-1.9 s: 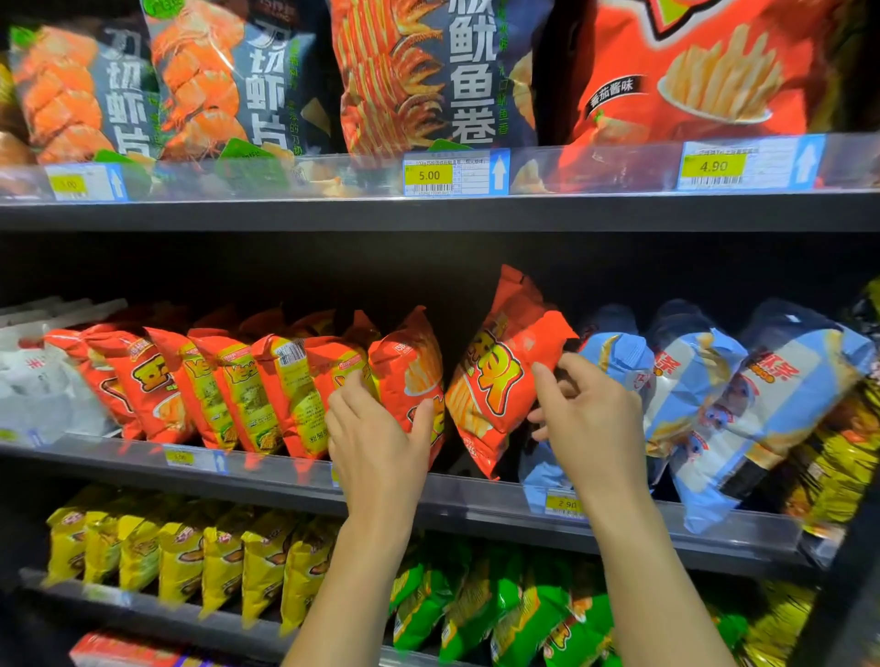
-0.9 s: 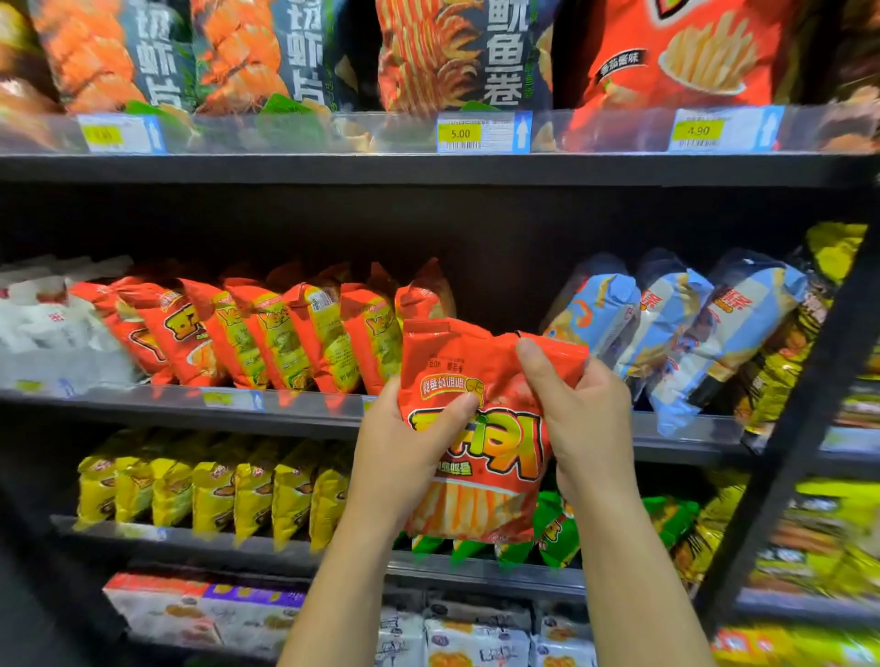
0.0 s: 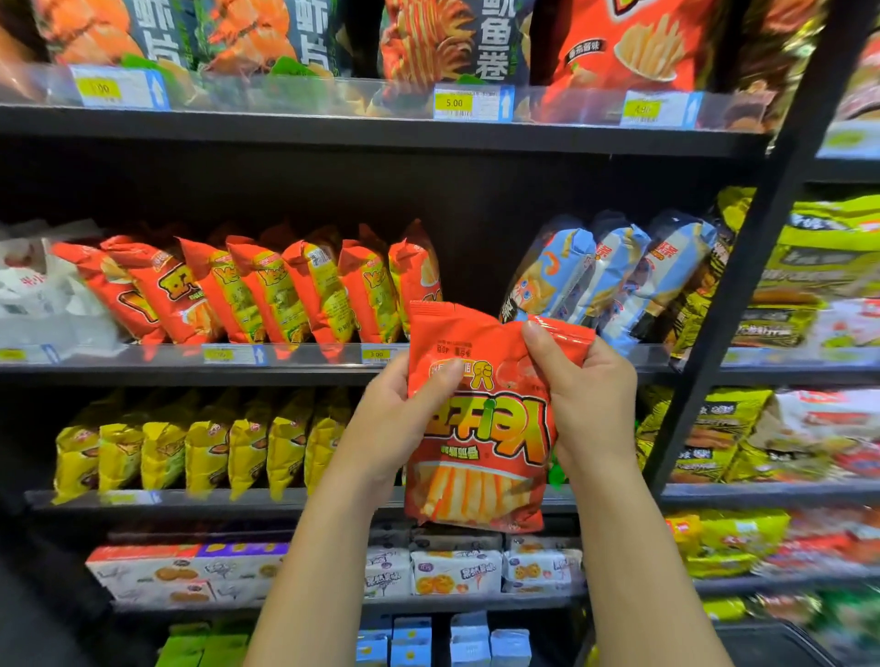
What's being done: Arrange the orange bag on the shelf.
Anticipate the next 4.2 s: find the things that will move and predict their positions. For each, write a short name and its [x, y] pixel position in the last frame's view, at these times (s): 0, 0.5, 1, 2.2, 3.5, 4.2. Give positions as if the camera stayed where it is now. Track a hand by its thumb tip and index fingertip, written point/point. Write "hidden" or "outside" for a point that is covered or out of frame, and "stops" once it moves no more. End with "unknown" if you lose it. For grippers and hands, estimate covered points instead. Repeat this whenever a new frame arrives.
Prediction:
orange potato-stick bag: [484, 419] [568, 421] [801, 473] [865, 610] outside outside
left hand: [460, 365]/[463, 351] [552, 398]/[544, 384] [789, 458]/[761, 450] [863, 595]/[852, 596] outside outside
right hand: [529, 328]/[527, 330] [599, 403]/[595, 396] [837, 462]/[826, 465] outside outside outside

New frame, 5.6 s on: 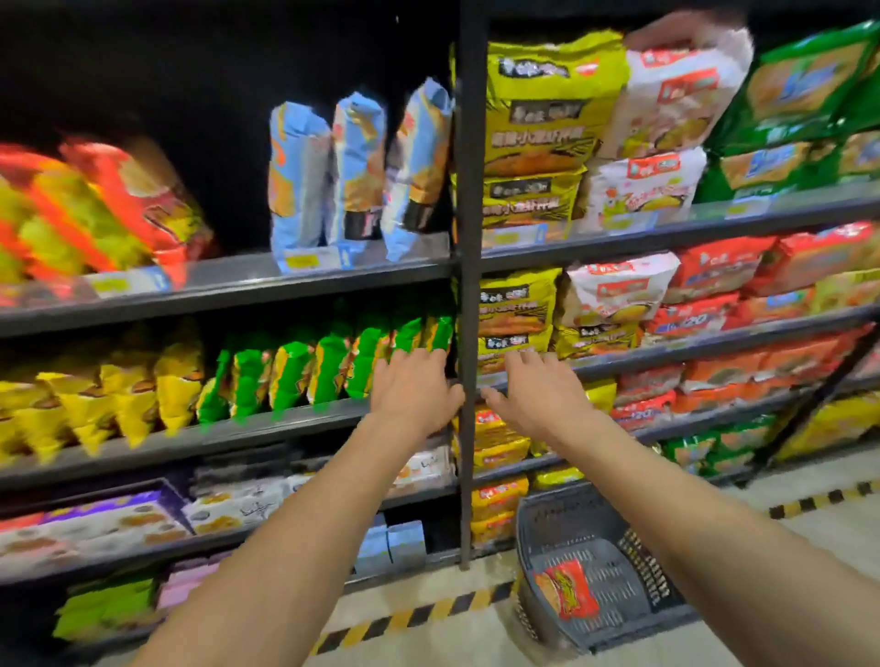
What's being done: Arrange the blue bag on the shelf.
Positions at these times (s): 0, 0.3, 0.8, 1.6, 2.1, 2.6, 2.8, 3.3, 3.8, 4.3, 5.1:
blue shrimp-stick bag: [298, 183] [298, 183] [298, 183] [294, 159] [238, 144] [232, 204] [267, 234] [224, 216] [218, 230] [251, 223] [233, 251]
left hand: [462, 383]/[438, 361] [309, 333]/[283, 306] [245, 261]/[223, 231] [294, 191]/[260, 161] [220, 153]/[197, 105] [157, 159]/[194, 159] [52, 143]/[162, 176] [157, 122]/[202, 154] [141, 167]/[186, 178] [214, 274]/[184, 188] [166, 190]/[202, 220]
right hand: [481, 385]/[508, 356] [322, 332]/[354, 288] [275, 259]/[316, 228] [332, 135]/[374, 87] [301, 86]/[339, 65] [224, 143]/[245, 165] [278, 180]/[235, 207] [226, 156]/[222, 173] [239, 107]/[220, 175] [253, 267]/[263, 218] [226, 190]/[230, 221]

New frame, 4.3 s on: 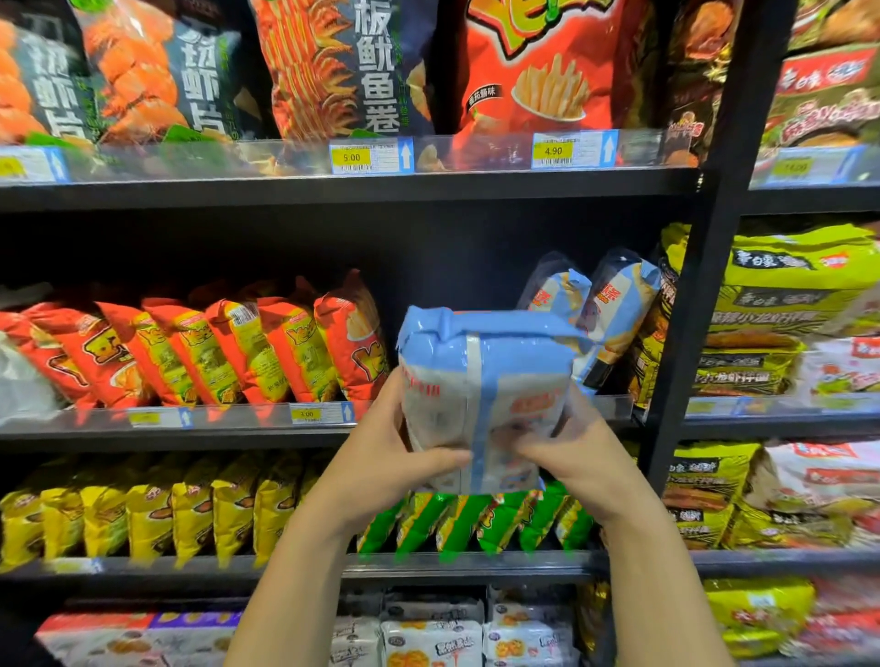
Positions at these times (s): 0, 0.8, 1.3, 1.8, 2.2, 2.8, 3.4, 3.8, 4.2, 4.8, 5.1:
blue shrimp-stick bag: [488, 396] [460, 418] [459, 407] [451, 395] [402, 404] [396, 408] [415, 409] [432, 354] [425, 303] [415, 316] [406, 322]
blue shrimp-stick bag: [555, 292] [555, 292] [555, 292] [555, 292] [555, 292] [555, 292] [555, 292] [555, 292] [547, 319] [538, 318] [537, 319]
left hand: [466, 456]/[449, 368] [435, 369]/[444, 389] [427, 359]/[439, 385] [461, 374]/[448, 351] [410, 377]/[381, 354] [361, 383]/[391, 392] [386, 423]/[392, 394] [429, 365]/[417, 342] [441, 304]/[415, 296] [437, 320]/[397, 320] [431, 330]/[383, 335]
right hand: [493, 446]/[504, 395] [477, 367]/[463, 389] [470, 352]/[455, 370] [453, 357]/[463, 349] [446, 373]/[451, 349] [418, 386]/[416, 378] [428, 401]/[439, 385] [495, 336]/[514, 324] [525, 315]/[585, 300] [526, 319]/[572, 301] [528, 319]/[570, 299]

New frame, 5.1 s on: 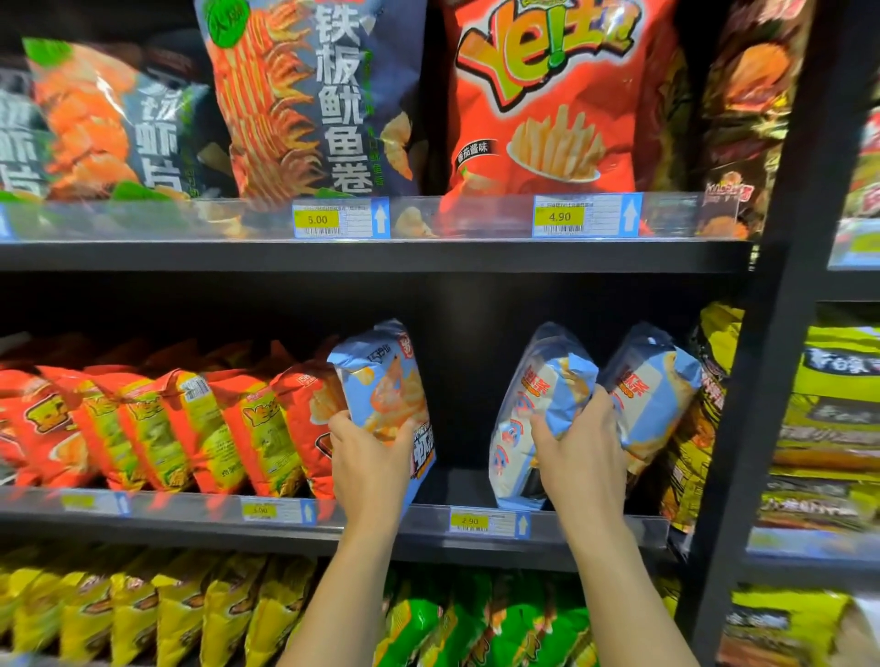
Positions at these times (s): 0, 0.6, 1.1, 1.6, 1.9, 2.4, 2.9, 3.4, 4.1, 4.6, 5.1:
blue shrimp-stick bag: [388, 402] [378, 413] [369, 406] stops
blue shrimp-stick bag: [542, 413] [544, 388] [435, 520] [412, 611] [465, 661] [529, 666] outside outside outside outside [482, 644]
left hand: [413, 416]/[357, 418] [391, 412]/[334, 388] [386, 488]/[375, 429] [390, 583]/[392, 525] [393, 589]/[443, 577] [359, 572]/[429, 576] [422, 601]/[463, 598] [428, 629]/[438, 575] outside/[439, 629] [420, 630]/[446, 589] [427, 557]/[453, 584]
right hand: [532, 410]/[586, 388] [545, 398]/[589, 369] [487, 515]/[504, 455] [425, 578]/[457, 527] [508, 631]/[499, 570] [575, 657]/[535, 602] [660, 651]/[533, 593] outside/[500, 629] outside [543, 602]/[520, 608] [525, 556]/[499, 565]

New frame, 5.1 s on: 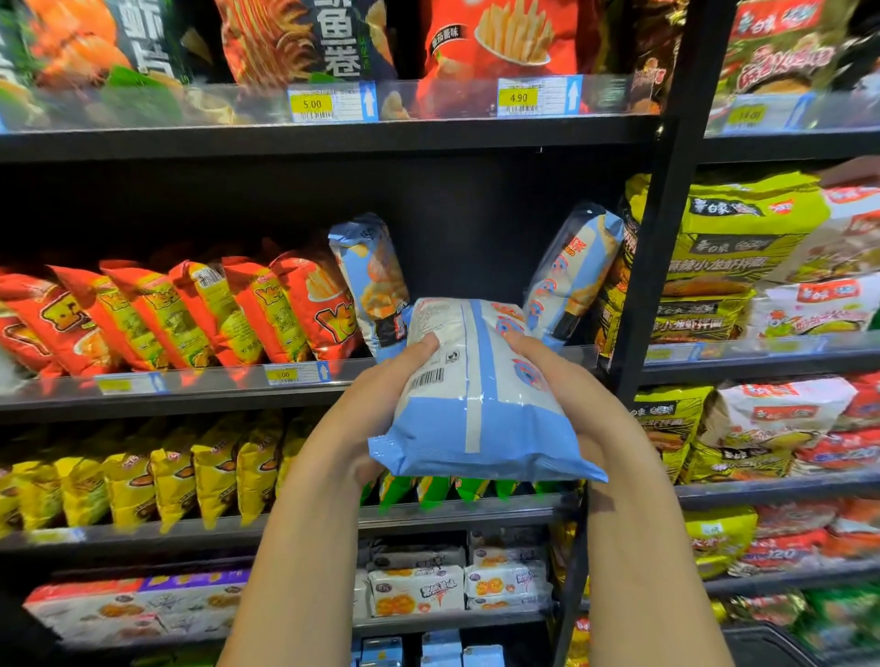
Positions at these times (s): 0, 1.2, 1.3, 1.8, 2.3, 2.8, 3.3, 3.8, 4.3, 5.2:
blue shrimp-stick bag: [477, 392] [450, 359] [448, 362] [446, 369] [418, 370] [435, 331] [444, 260] [446, 264] [438, 281] [422, 274]
blue shrimp-stick bag: [572, 272] [572, 272] [572, 272] [572, 272] [572, 272] [572, 272] [569, 274] [558, 272] [555, 260] [502, 309]
left hand: [440, 337]/[457, 356] [457, 362]/[449, 335] [445, 362]/[444, 340] [404, 349]/[429, 345] [395, 373]/[397, 346] [423, 358]/[415, 316] [460, 267]/[431, 255] [462, 261]/[429, 265] [456, 287]/[406, 284] [440, 296]/[406, 280]
right hand: [503, 335]/[484, 352] [506, 352]/[512, 322] [514, 349]/[512, 329] [489, 351]/[469, 346] [449, 366]/[451, 350] [487, 327]/[501, 317] [547, 283]/[602, 284] [540, 287]/[590, 281] [540, 280]/[574, 275] [517, 334]/[520, 312]

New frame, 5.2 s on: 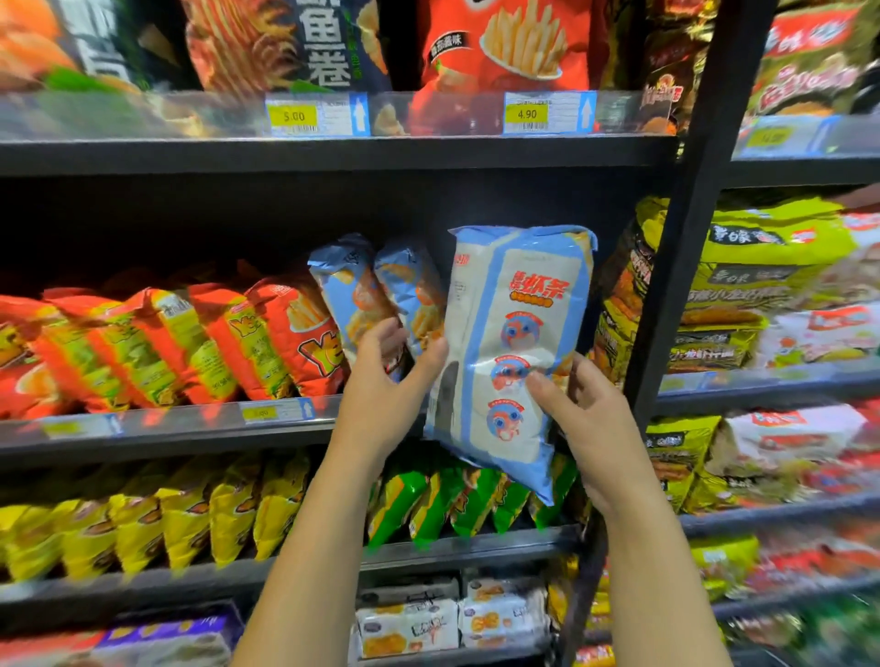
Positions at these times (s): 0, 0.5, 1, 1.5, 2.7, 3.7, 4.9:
blue shrimp-stick bag: [512, 351] [447, 488] [509, 548] [563, 545] [516, 523] [479, 546] [502, 518]
left hand: [441, 337]/[400, 314] [423, 435]/[428, 431] [503, 493]/[474, 478] [435, 445]/[461, 454] [500, 490]/[472, 461] [434, 554]/[421, 489] [477, 478]/[459, 461]
right hand: [529, 379]/[530, 351] [490, 511]/[484, 478] [522, 517]/[519, 480] [614, 514]/[558, 504] [532, 524]/[537, 484] [506, 558]/[510, 505] [488, 475]/[509, 464]

